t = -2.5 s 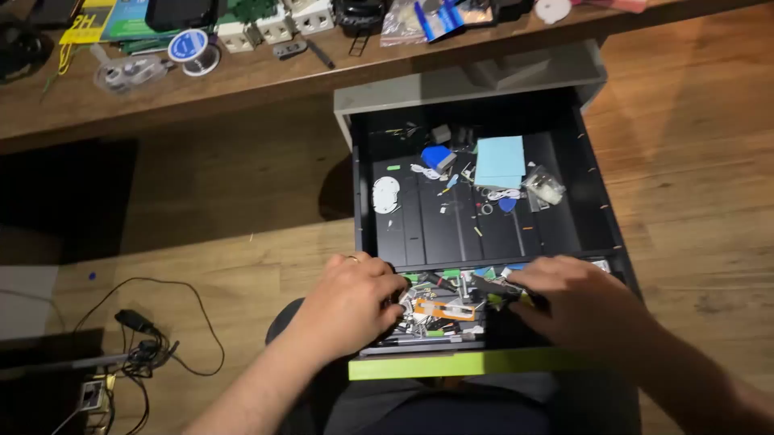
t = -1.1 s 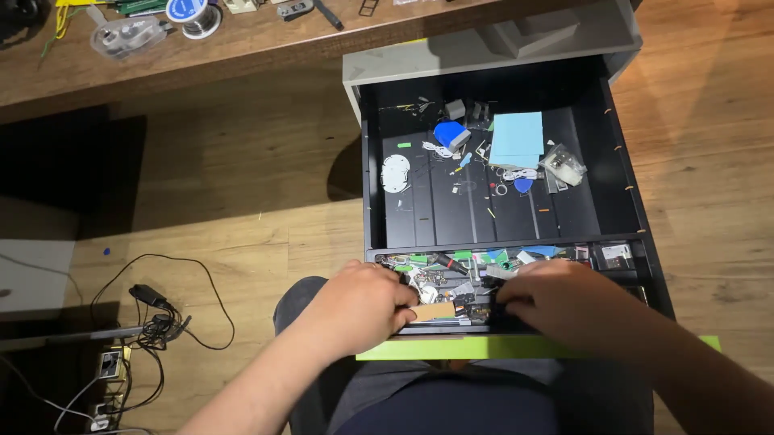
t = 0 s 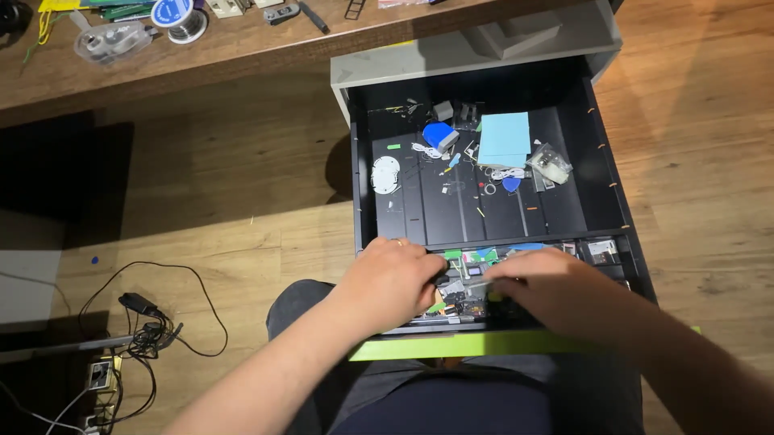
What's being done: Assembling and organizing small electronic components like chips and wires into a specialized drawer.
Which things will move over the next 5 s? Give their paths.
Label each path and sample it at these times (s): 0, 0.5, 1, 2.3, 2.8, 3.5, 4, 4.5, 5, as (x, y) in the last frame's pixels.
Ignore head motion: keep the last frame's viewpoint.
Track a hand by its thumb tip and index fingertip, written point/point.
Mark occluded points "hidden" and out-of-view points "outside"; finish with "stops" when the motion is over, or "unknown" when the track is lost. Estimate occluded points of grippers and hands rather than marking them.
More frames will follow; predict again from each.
grey ridged metal strip: (479, 284) (582, 251) (610, 237) (573, 282) hidden hidden hidden hidden hidden
silver metal strip: hidden hidden hidden (537, 263) (560, 274) (567, 278) (567, 278) hidden hidden
left hand: (429, 286)/(423, 283) (427, 290)/(445, 283) (566, 282)/(572, 264) (526, 265)/(537, 254) (546, 276)/(550, 267) (512, 244)/(514, 248) (454, 315)/(459, 298) (468, 309)/(453, 299) (445, 303)/(447, 302)
right hand: (499, 281)/(484, 299) (601, 253)/(600, 272) (630, 244)/(631, 259) (590, 279)/(593, 284) (593, 285)/(600, 286) (592, 273)/(611, 297) (596, 271)/(613, 302) (531, 288)/(551, 298) (522, 279)/(539, 286)

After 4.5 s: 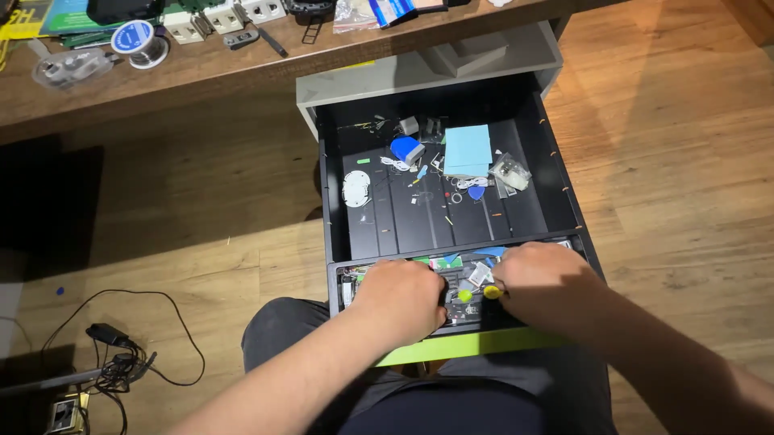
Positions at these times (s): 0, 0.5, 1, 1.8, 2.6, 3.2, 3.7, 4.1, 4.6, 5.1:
flat black phone component: hidden hidden hidden (443, 271) (432, 281) (424, 287) (417, 277) (397, 266) (380, 263) (375, 259)
left hand: (439, 310)/(425, 302) (416, 306)/(419, 305) (369, 304)/(368, 308) (429, 281)/(440, 270) (408, 284)/(415, 280) (399, 286)/(403, 281) (392, 278)/(398, 270) (371, 272)/(375, 266) (354, 280)/(354, 268) (348, 273)/(351, 260)
right hand: (499, 287)/(519, 296) (489, 279)/(505, 285) (465, 315)/(473, 311) (463, 277)/(470, 289) (453, 287)/(451, 301) (455, 302)/(454, 296) (473, 291)/(480, 302) (465, 269)/(463, 280) (461, 273)/(477, 282) (462, 283)/(428, 272)

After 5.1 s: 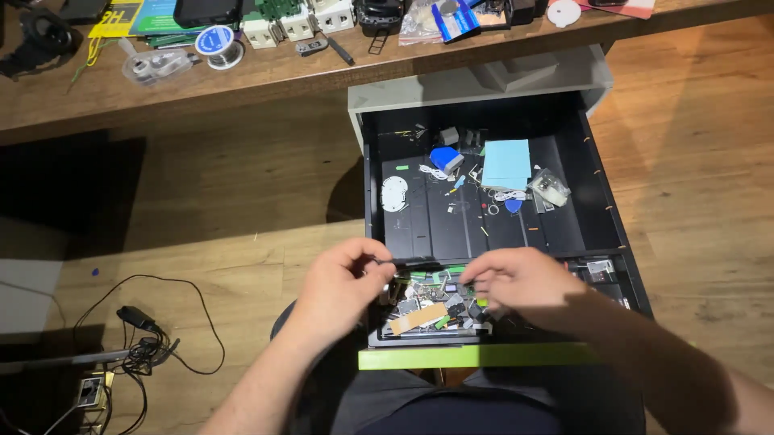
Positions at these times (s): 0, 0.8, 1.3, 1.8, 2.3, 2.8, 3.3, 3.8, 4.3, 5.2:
flat black phone component: (414, 263) (374, 271) (390, 270) (375, 272) (389, 279) (394, 275) (394, 277) (397, 280) (396, 283) (442, 282)
left hand: (387, 274)/(390, 262) (349, 285)/(349, 274) (364, 284)/(364, 273) (350, 284)/(349, 275) (364, 290)/(366, 280) (368, 283)/(370, 274) (368, 285)/(370, 277) (370, 290)/(371, 280) (371, 292)/(372, 283) (417, 288)/(440, 287)
right hand: (498, 294)/(463, 280) (430, 298)/(421, 298) (461, 289)/(458, 283) (427, 292)/(425, 297) (449, 293)/(454, 300) (443, 299)/(437, 302) (443, 309)/(444, 302) (463, 299)/(461, 298) (471, 301)/(476, 304) (474, 294)/(472, 296)

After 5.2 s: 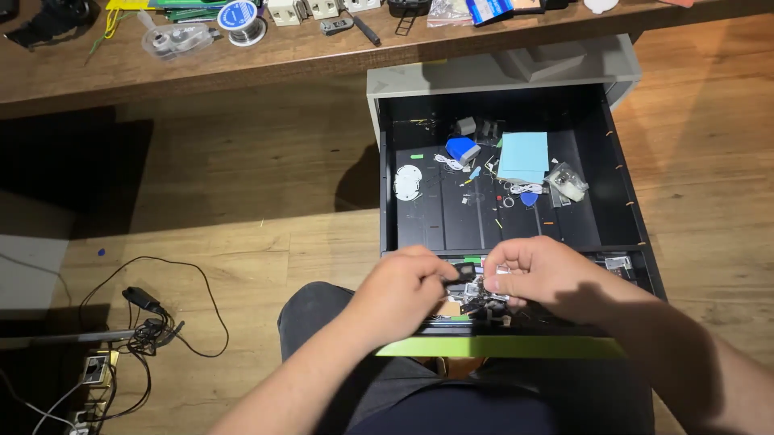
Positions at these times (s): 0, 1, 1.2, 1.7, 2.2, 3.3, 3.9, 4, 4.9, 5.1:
flat black phone component: (458, 272) (448, 260) (449, 261) (460, 266) (462, 267) (433, 265) (427, 268) (426, 269) hidden hidden
small white SIM adapter frame: (497, 274) (492, 275) (492, 275) (483, 275) (488, 268) (583, 274) (576, 268) (578, 267) hidden hidden
left hand: (433, 276)/(456, 277) (438, 267)/(445, 267) (438, 265)/(445, 266) (449, 272)/(457, 272) (459, 277)/(467, 280) (413, 263)/(426, 257) (408, 267)/(419, 261) (406, 266)/(417, 260) (421, 281)/(424, 284) (422, 287)/(424, 287)
right hand: (490, 285)/(487, 287) (489, 279)/(481, 259) (497, 274)/(483, 263) (492, 277)/(487, 261) (487, 273)/(479, 255) (586, 276)/(580, 280) (579, 269)/(581, 274) (587, 265)/(584, 268) (504, 290)/(496, 271) (510, 292)/(507, 275)

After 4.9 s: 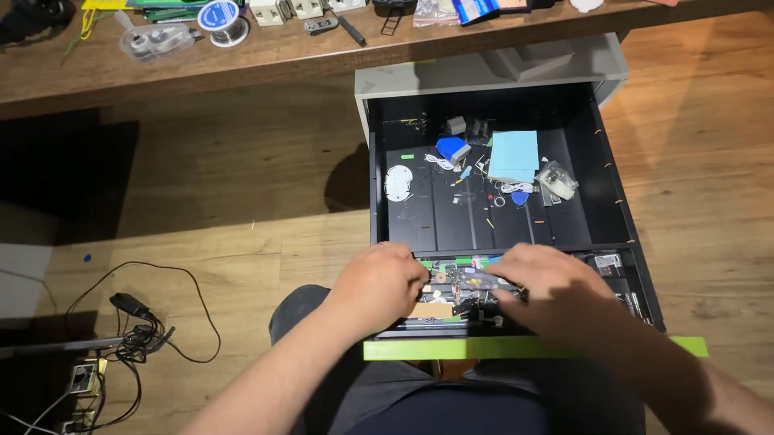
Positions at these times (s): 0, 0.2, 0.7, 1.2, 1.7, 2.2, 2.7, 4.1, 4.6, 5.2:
small white chip with blue mark: hidden hidden hidden hidden hidden hidden (459, 280) (483, 292) (482, 291) (490, 287)
left hand: (415, 284)/(417, 286) (416, 289)/(418, 288) (412, 290)/(422, 293) (414, 285)/(412, 293) (410, 286)/(406, 296) (410, 292)/(405, 292) (407, 290)/(402, 292) (413, 288)/(409, 296) (415, 282)/(417, 287) (408, 289)/(414, 294)
right hand: (498, 291)/(489, 271) (504, 292)/(501, 275) (458, 295)/(463, 294) (443, 294)/(447, 296) (434, 292)/(446, 297) (427, 294)/(434, 292) (473, 281)/(459, 271) (490, 303)/(480, 292) (493, 303)/(479, 285) (497, 302)/(485, 284)

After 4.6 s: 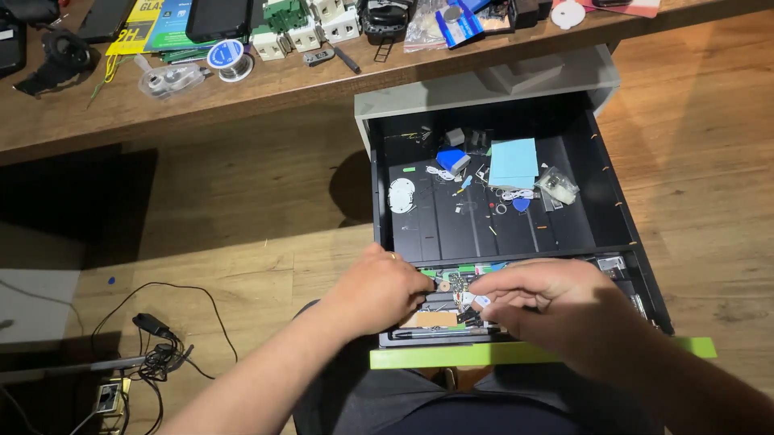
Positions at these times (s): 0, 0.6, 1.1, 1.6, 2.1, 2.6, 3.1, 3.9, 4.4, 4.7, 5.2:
small white chip with blue mark: (481, 301) (489, 296) (502, 290) (508, 286) (513, 289) (513, 285) (501, 291) (486, 291) (487, 295) (486, 295) (481, 305)
small plain white chip: hidden hidden hidden hidden hidden hidden (439, 287) (453, 291) (459, 295) (462, 297) (468, 303)
left hand: (419, 294)/(422, 299) (413, 301)/(419, 306) (428, 298)/(429, 302) (424, 294)/(440, 302) (439, 294)/(444, 299) (435, 298)/(433, 301) (439, 294)/(446, 287) (452, 295)/(470, 283) (465, 305)/(467, 286) (467, 309)/(470, 290) (473, 311)/(475, 302)
right hand: (492, 312)/(478, 295) (496, 311)/(484, 293) (507, 300)/(492, 288) (515, 296)/(502, 282) (517, 299)/(503, 286) (516, 295)/(504, 281) (502, 306)/(491, 286) (487, 309)/(483, 292) (490, 317)/(486, 297) (490, 314)/(479, 293) (485, 319)/(469, 268)

